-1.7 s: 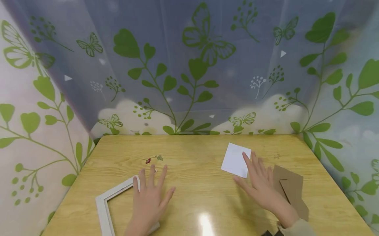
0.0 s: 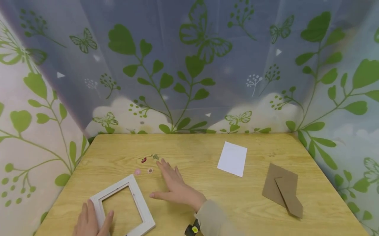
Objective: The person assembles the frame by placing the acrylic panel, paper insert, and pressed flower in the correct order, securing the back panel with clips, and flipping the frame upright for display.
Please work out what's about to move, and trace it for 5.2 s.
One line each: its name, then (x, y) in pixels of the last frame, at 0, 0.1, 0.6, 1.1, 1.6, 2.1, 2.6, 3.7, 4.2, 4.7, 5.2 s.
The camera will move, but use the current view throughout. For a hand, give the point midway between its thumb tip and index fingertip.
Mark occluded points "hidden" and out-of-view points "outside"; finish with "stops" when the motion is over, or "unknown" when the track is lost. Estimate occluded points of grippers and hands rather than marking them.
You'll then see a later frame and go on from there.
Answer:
white picture frame: (121, 208) (121, 208) (122, 208) (124, 207) (136, 207) (151, 206) (165, 205) (199, 204) (205, 205) stops
left hand: (104, 200) (103, 202) (107, 209) (111, 209) (122, 207) (137, 205) (154, 202) (185, 194) (189, 195) stops
right hand: (156, 173) (150, 178) (138, 198) (141, 200) (152, 201) (166, 202) (181, 202) (212, 201) (219, 201) (221, 189) (218, 176)

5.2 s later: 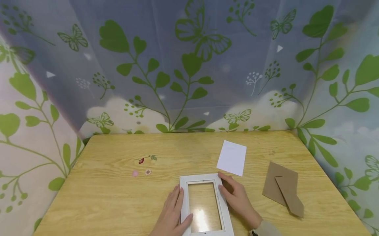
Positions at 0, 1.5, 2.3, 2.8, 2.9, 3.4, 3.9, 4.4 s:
left hand: (188, 196) (181, 167) (194, 154) (187, 157) (186, 156) (185, 152) (181, 153) (183, 155)

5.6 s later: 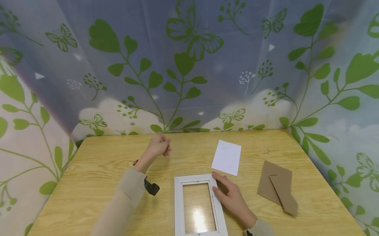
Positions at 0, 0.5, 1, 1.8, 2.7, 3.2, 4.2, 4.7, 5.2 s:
clear acrylic panel: (182, 139) (181, 147) (185, 179) (195, 201) (197, 203) (198, 204) stops
left hand: (171, 141) (173, 150) (181, 187) (192, 205) (193, 205) (194, 205) (186, 209) (190, 202) (196, 209)

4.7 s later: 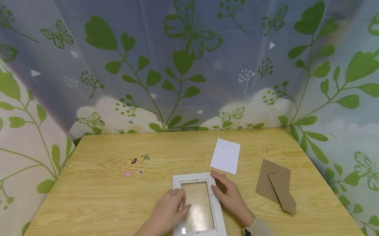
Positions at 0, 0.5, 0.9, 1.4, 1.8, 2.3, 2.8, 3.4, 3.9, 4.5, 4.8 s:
left hand: (188, 201) (194, 208) (194, 205) unknown
right hand: (211, 177) (211, 176) (211, 177) (210, 177) (208, 179) (203, 187) stops

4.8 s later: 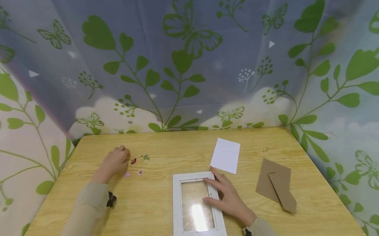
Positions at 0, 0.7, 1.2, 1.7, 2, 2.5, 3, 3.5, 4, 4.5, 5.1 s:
pressed red rosebud with stem: (133, 161) (134, 159) (128, 155) (146, 156) (166, 165) (187, 184) (196, 188) stops
left hand: (131, 156) (132, 162) (128, 156) (144, 157) (162, 167) (182, 186) (190, 187) (192, 188) (174, 171) (144, 155) (143, 154)
right hand: (203, 185) (209, 181) stops

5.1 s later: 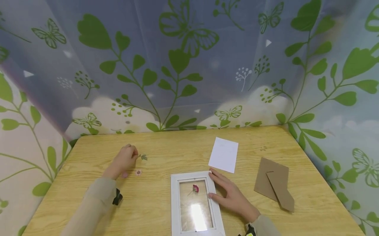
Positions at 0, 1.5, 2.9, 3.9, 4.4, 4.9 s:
pressed green leaf sprig: (143, 157) (167, 166) (196, 213) stops
left hand: (141, 154) (160, 165) (182, 208) (145, 171) (142, 167) (142, 169)

